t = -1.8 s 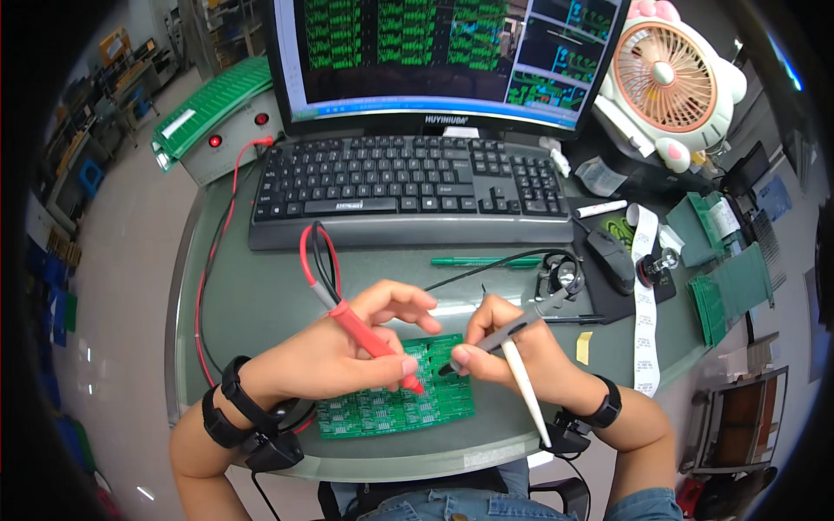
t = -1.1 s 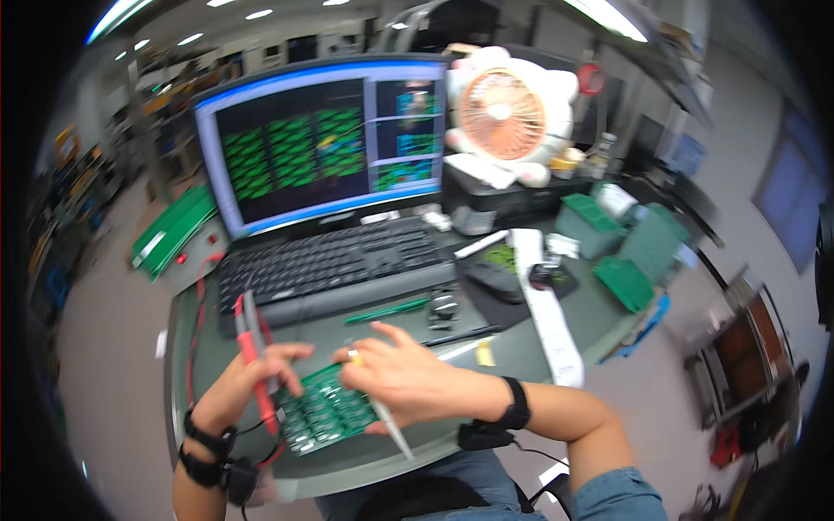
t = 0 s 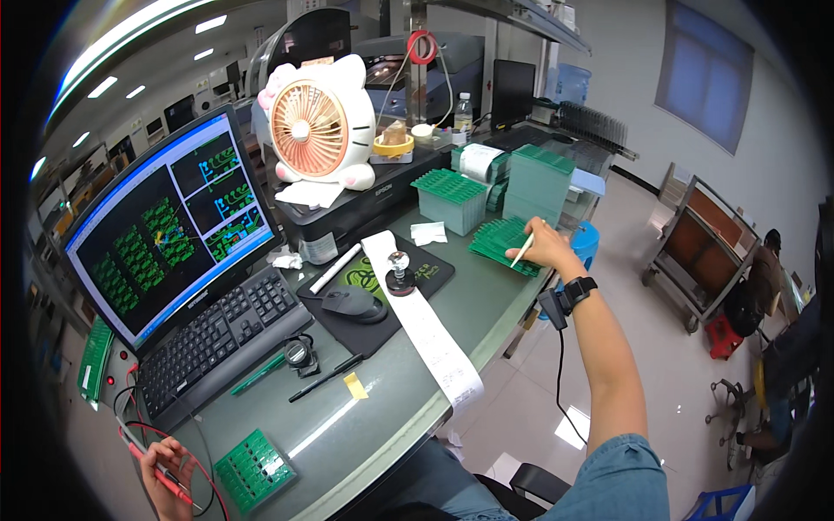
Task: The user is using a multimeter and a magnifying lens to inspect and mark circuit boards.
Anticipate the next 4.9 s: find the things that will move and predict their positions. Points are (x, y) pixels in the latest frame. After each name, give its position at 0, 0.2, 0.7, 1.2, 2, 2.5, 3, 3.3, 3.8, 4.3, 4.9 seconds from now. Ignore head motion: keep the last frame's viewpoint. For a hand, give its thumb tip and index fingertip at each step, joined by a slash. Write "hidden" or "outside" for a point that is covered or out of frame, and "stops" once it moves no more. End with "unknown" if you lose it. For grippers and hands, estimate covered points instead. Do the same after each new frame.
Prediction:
red multimeter probe: (165, 481) (160, 488) (169, 495) (187, 504) stops
gray and black multimeter probe: (154, 462) (148, 473) (155, 480) (176, 481) stops
white-handled scalpel: (524, 249) (517, 249) (515, 249) (492, 396) (493, 341) (501, 346) (444, 301) (408, 260) (442, 261) (433, 353) (285, 294)
crystal-knob paperweight with black base: (400, 274) (400, 274) (400, 274) (400, 274) (400, 274) (400, 274) (417, 306) (395, 273) (377, 259) stops
long white printed paper strip: (425, 326) (425, 326) (425, 326) (425, 326) (427, 337) (429, 338) (423, 335) (419, 333) (348, 335) stops
left hand: (152, 446)/(166, 457) (144, 458)/(155, 466) (150, 468)/(162, 478) (154, 498)/(157, 483) (450, 416)/(441, 374) (454, 420)/(442, 378) unknown
right hand: (508, 256)/(529, 232) (501, 261)/(521, 237) (497, 256)/(514, 233) (463, 399)/(451, 372) (461, 353)/(456, 345) (467, 362)/(469, 353) (420, 306)/(406, 283) (391, 272)/(384, 253) (414, 268)/(411, 236) (364, 340)/(351, 298) (263, 290)/(266, 289)

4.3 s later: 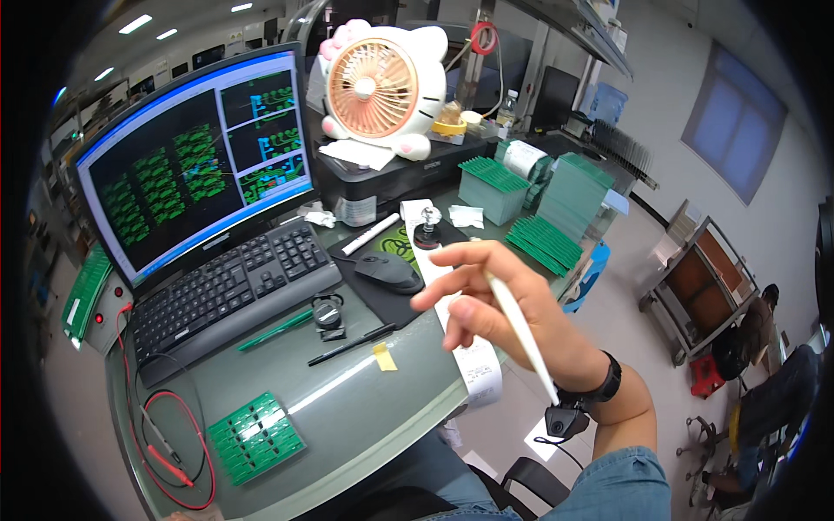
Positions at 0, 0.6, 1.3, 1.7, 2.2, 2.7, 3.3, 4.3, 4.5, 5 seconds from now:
red multimeter probe: (169, 466) (169, 466) (169, 466) (169, 466) (169, 466) (189, 468) (132, 492) (117, 423) (128, 410) (138, 414)
gray and black multimeter probe: (162, 440) (162, 440) (162, 440) (162, 440) (162, 440) (166, 431) (111, 459) (103, 417) (111, 404) (123, 404)
white-handled scalpel: (519, 326) (325, 249) (322, 232) (311, 250) (329, 240) (317, 269) (228, 344) (241, 435) (250, 442) (239, 431)
green circuit board panel: (255, 438) (255, 438) (255, 438) (255, 438) (255, 438) (255, 438) (255, 438) (265, 441) (268, 442) (239, 447)
left hand: (179, 520)/outside (205, 517)/outside (205, 514)/outside (204, 513)/outside (206, 506)/outside (179, 444)/(148, 424) (110, 450)/(112, 441) (103, 400)/(119, 394) (116, 389)/(135, 384) (126, 392)/(144, 390)
right hand: (454, 304)/(436, 259) (300, 240)/(304, 240) (310, 221)/(316, 222) (291, 243)/(298, 241) (311, 230)/(320, 230) (288, 260)/(294, 257) (209, 340)/(210, 338) (253, 464)/(219, 424) (270, 469)/(225, 431) (243, 462)/(203, 424)

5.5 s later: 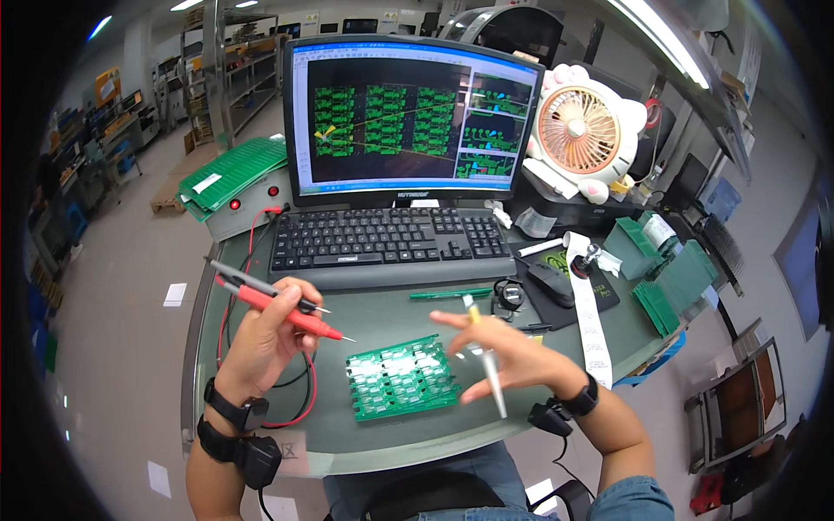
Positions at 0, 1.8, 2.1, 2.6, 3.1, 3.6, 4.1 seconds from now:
red multimeter probe: (287, 314) (322, 358) stops
gray and black multimeter probe: (263, 287) (318, 315) stops
white-handled scalpel: (486, 357) (580, 288) (563, 316) (434, 393) stops
black computer mouse: (550, 284) (564, 279) (496, 279) stops
left hand: (290, 284)/(310, 300) (354, 377)/(350, 364) stops
right hand: (466, 393)/(461, 350) (562, 281)/(567, 260) (572, 295)/(517, 304) (394, 406)/(384, 395) (393, 410)/(404, 399) stops

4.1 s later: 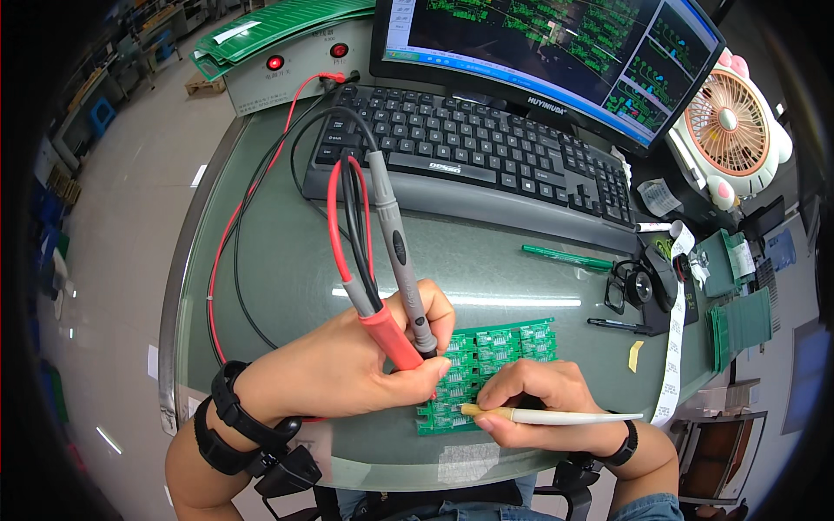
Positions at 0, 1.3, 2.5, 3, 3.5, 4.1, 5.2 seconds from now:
white-handled scalpel: (550, 415) (542, 436) (524, 454) (524, 454) (523, 454) (524, 453) (554, 483)
right hand: (476, 423)/(492, 408) (475, 440)/(488, 425) (476, 436)/(487, 429) (476, 436)/(484, 429) (478, 438)/(487, 431) (477, 435)/(489, 430) (477, 461)/(477, 439)

